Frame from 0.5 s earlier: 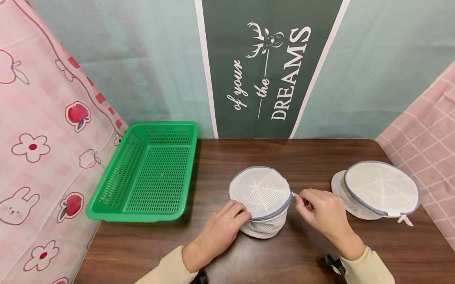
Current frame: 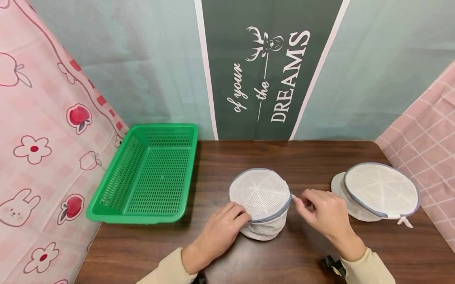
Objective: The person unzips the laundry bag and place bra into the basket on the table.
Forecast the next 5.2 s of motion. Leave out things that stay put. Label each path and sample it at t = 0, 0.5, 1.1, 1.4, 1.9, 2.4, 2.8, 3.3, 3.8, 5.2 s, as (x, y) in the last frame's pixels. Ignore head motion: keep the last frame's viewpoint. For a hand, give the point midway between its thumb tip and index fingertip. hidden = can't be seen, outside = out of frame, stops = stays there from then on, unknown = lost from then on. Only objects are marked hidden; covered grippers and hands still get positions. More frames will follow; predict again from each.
left hand: (253, 222) (253, 222) (253, 223) (255, 223) (234, 201) (232, 202) (236, 205) stops
right hand: (309, 204) (300, 204) (275, 223) (275, 226) (276, 226) (275, 226) (274, 226) (270, 231) (264, 230) (271, 223)

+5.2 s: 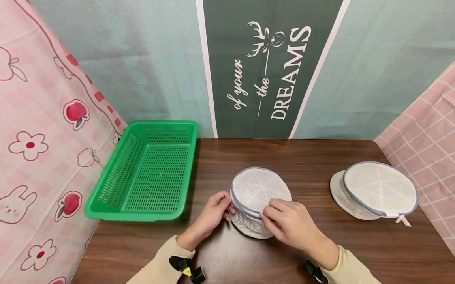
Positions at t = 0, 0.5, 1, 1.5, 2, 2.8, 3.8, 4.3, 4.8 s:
right hand: (271, 220) (278, 209) (295, 203) (319, 197) (327, 194) (338, 200) (337, 217) (327, 223) (321, 217)

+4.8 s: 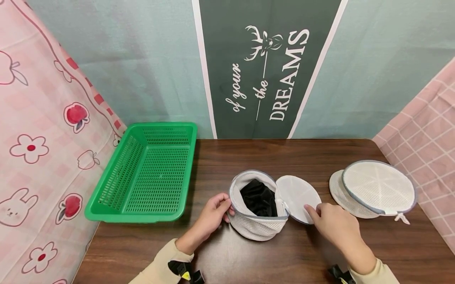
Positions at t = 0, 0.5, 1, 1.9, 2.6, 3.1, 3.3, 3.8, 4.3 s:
left hand: (236, 206) (237, 206) (237, 207) (238, 205) (246, 191) (262, 183) (266, 181) (268, 191) (268, 197)
right hand: (319, 218) (303, 219) (289, 227) stops

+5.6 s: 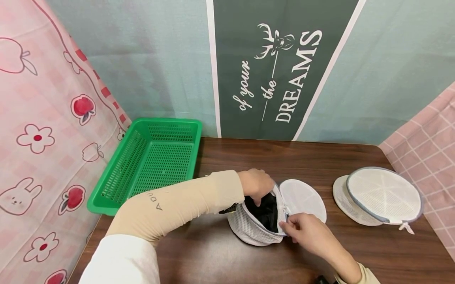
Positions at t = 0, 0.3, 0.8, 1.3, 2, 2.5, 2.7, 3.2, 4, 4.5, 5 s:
black bra: (263, 209) (263, 210) (262, 210) (262, 210) (263, 205) (264, 201) (265, 198) (266, 196) (275, 193) (281, 182) (282, 167)
left hand: (268, 199) (265, 200) (266, 203) (266, 202) (266, 195) (266, 189) (265, 186) (267, 183) (276, 177) (282, 163) (278, 147)

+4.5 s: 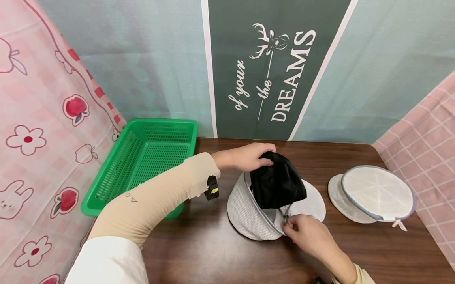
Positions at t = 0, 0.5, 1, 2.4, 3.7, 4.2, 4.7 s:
black bra: (277, 181) (277, 166) (274, 153) (189, 116) (148, 149) (154, 151) (160, 153)
left hand: (278, 162) (274, 146) (268, 132) (183, 102) (143, 131) unknown

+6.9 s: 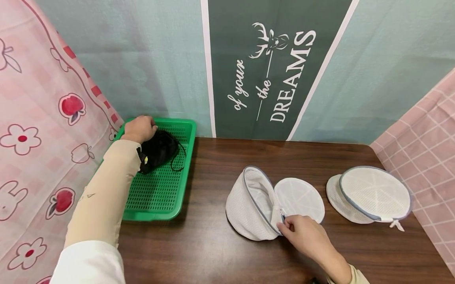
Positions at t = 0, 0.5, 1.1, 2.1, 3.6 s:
left hand: (158, 126) (166, 122) (182, 132) (217, 176) (257, 210)

